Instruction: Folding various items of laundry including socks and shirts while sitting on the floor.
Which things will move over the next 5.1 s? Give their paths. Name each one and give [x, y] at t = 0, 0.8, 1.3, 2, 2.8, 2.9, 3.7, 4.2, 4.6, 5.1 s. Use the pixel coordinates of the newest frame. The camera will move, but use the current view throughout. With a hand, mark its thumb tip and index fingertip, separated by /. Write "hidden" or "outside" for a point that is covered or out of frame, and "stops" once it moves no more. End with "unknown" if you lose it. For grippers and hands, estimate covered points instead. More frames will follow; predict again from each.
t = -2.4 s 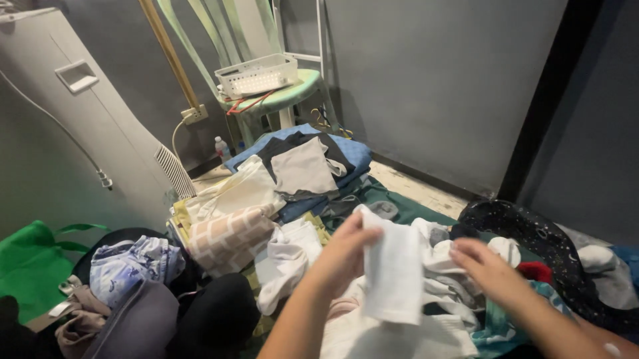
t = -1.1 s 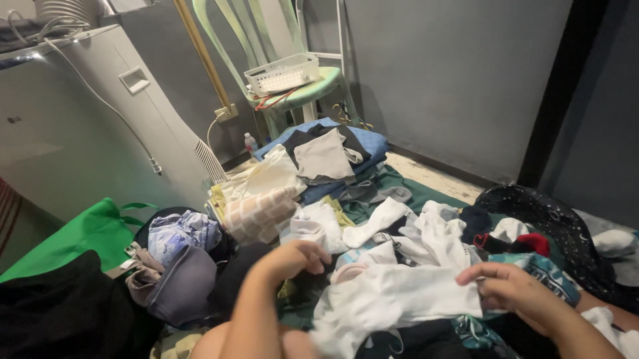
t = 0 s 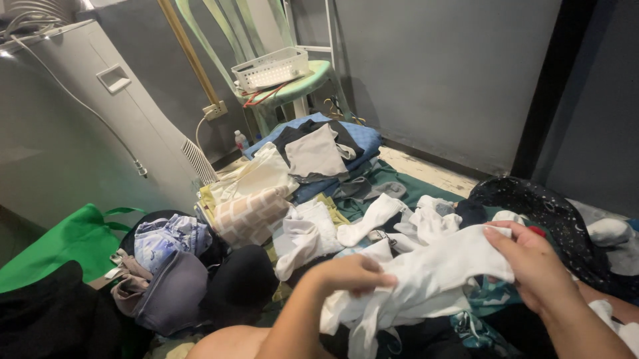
long white sock: [439, 267] [418, 235] [419, 236] [428, 233] stops
white sock with black logo: [297, 244] [297, 244] [297, 244] [278, 222] [374, 250] [374, 249] [388, 234] [414, 252] [416, 255] [387, 239]
left hand: [388, 275]/[384, 278] [343, 244]/[343, 226] [340, 253]/[334, 250] [310, 247]/[296, 228] [366, 228]/[369, 231] [367, 230]/[367, 232] [359, 233]/[361, 237] [422, 265]/[413, 253] [394, 258]/[392, 255] [389, 237]/[391, 230]
right hand: [490, 230]/[481, 228] [502, 232]/[494, 229] [483, 256]/[494, 226] [430, 288]/[438, 284] [451, 228]/[409, 236] [421, 259]/[408, 245] [459, 234]/[456, 237] [424, 259]/[426, 249] [436, 271]/[443, 266] [432, 244]/[419, 221]

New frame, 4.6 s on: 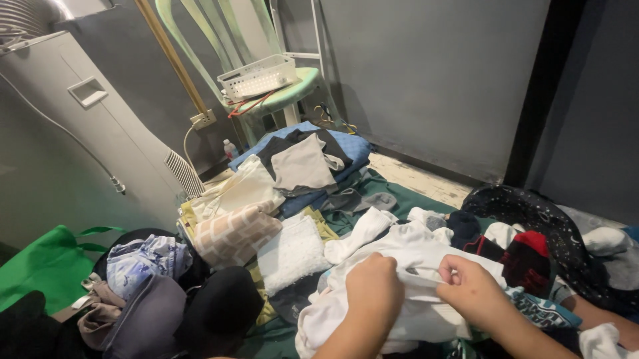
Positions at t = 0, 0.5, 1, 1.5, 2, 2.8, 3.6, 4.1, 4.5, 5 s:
white sock with black logo: [417, 284] [387, 277] [370, 254] [302, 234] [293, 258] stops
off-white ribbed sock: [424, 321] [424, 321] [424, 321] [424, 321] [375, 329] [397, 265] [388, 254] stops
white sock with pale blue tip: [348, 293] [348, 293] [348, 293] [348, 293] [348, 293] [348, 293] [394, 277] [403, 322] [414, 262] [349, 263]
pale pink bra: [333, 306] [333, 306] [333, 306] [333, 306] [349, 312] [376, 322] [451, 260] [454, 278] [469, 270] [505, 241]
left hand: [394, 280]/[391, 277] [388, 262]/[389, 254] [266, 208]/[297, 221] [257, 238]/[254, 240] [391, 302]/[387, 277] [365, 267]/[352, 239] [390, 302]/[396, 270] [393, 297]/[405, 279] [386, 267]/[385, 251] [340, 265]/[345, 237]
right hand: [439, 291]/[445, 287] [435, 270]/[419, 242] [372, 237]/[369, 248] [345, 236]/[348, 234] [417, 328]/[406, 293] [403, 338]/[401, 298] [500, 231]/[485, 223] [479, 258]/[470, 263] [514, 239]/[497, 238] [577, 206]/[565, 209]

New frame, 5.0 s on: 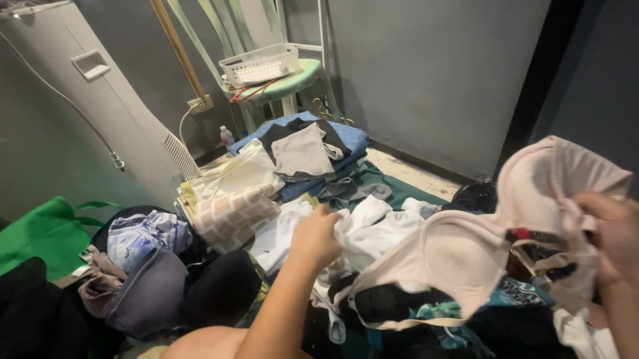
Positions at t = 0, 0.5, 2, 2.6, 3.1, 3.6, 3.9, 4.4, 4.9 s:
white sock with pale blue tip: [351, 244] [327, 256] stops
pale pink bra: [504, 229] [419, 263] [412, 253] [311, 204] [204, 260] [206, 252] stops
black tank top: [394, 309] [394, 309] [394, 309] [394, 309] [394, 309] [394, 309] [396, 339] [398, 272] [399, 269]
left hand: [342, 246]/[348, 221] [406, 235]/[399, 231] [386, 222]/[386, 234] [295, 191]/[305, 192] [205, 231]/[184, 224] [352, 267]/[355, 248] [366, 334]/[379, 298] [382, 269]/[389, 249] [347, 236]/[350, 223]
right hand: [572, 202]/[560, 205] [465, 235]/[448, 216] [422, 239]/[421, 223] [335, 201]/[334, 195] [215, 264]/[223, 241] [370, 272]/[368, 261] [403, 331]/[395, 300] [425, 253]/[419, 246] [483, 255]/[473, 246]

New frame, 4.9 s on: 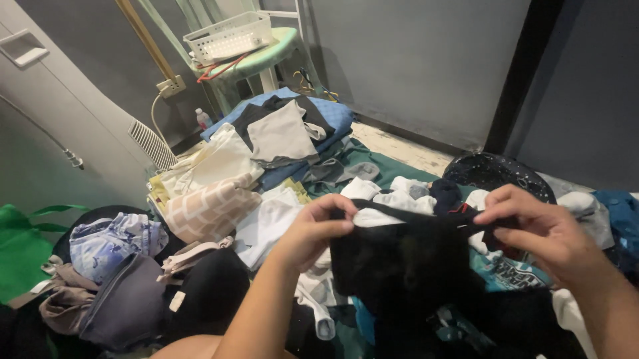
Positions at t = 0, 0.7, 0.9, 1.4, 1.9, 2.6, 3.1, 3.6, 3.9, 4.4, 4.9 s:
black tank top: [407, 261] [379, 240] [401, 246] [385, 255] [410, 260] [458, 229] [413, 284] [410, 299] [438, 306] [447, 304] [439, 212]
left hand: [345, 227]/[347, 213] [365, 219]/[377, 160] [311, 180]/[309, 145] [295, 215]/[287, 199] [371, 233]/[362, 234] [308, 126]/[334, 139] [369, 246]/[373, 256] [355, 260]/[349, 261] [404, 298]/[380, 294] [393, 247]/[412, 284] [401, 179]/[394, 188]
right hand: [499, 234]/[486, 224] [405, 258]/[398, 243] [453, 197]/[441, 189] [447, 205]/[458, 191] [466, 216]/[466, 224] [534, 83]/[476, 94] [451, 266]/[468, 286] [444, 281]/[451, 295] [441, 270]/[448, 280] [460, 196]/[444, 182] [429, 149]/[429, 156]

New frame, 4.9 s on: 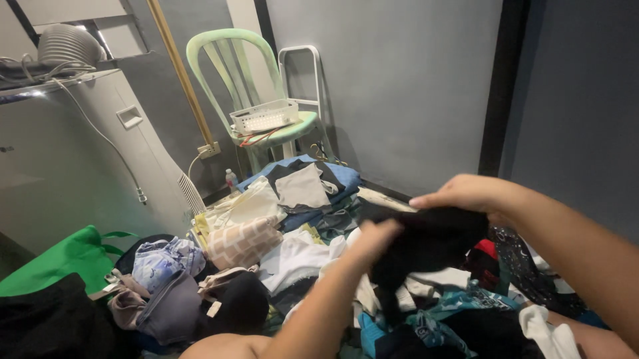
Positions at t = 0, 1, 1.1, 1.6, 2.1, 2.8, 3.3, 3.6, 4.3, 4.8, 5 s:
black tank top: [424, 244] [426, 196] [430, 187] [409, 229] [407, 272] [410, 274] [405, 275] [414, 260] [397, 271] [393, 247] [384, 212]
left hand: [402, 230]/[397, 239] [360, 162]/[357, 152] [356, 147]/[351, 147] [357, 205]/[345, 187] [359, 328]/[363, 302] [399, 294]/[389, 255] [385, 300]/[384, 267] [375, 276]/[373, 264] [383, 272]/[386, 288] [372, 253]/[377, 231] [359, 185]/[364, 175]
right hand: [418, 203]/[420, 210] [473, 131]/[464, 127] [486, 117]/[481, 117] [462, 153]/[463, 158] [495, 294]/[487, 289] [424, 259]/[436, 267] [422, 263]/[431, 265] [437, 240]/[439, 247] [428, 240]/[424, 241] [422, 226]/[419, 211] [415, 196]/[405, 181]

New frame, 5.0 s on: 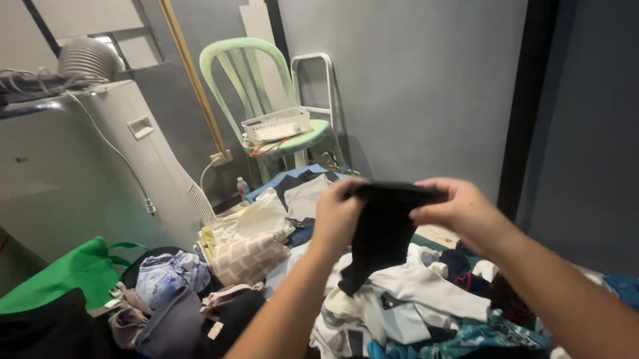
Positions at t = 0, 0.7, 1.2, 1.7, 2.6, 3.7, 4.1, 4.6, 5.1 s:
black tank top: [384, 224] [411, 241] [413, 305] [413, 300] [349, 247] [314, 206] stops
left hand: [362, 197]/[367, 187] [383, 194]/[385, 192] [371, 288]/[374, 283] [391, 258]/[388, 257] [319, 243]/[303, 237] unknown
right hand: [416, 208]/[407, 193] [432, 192]/[427, 188] [449, 277]/[446, 271] [434, 270]/[438, 267] [352, 240]/[339, 247] [404, 252]/[401, 234] [443, 269]/[441, 248] [441, 300]/[439, 278] [435, 286]/[431, 272]

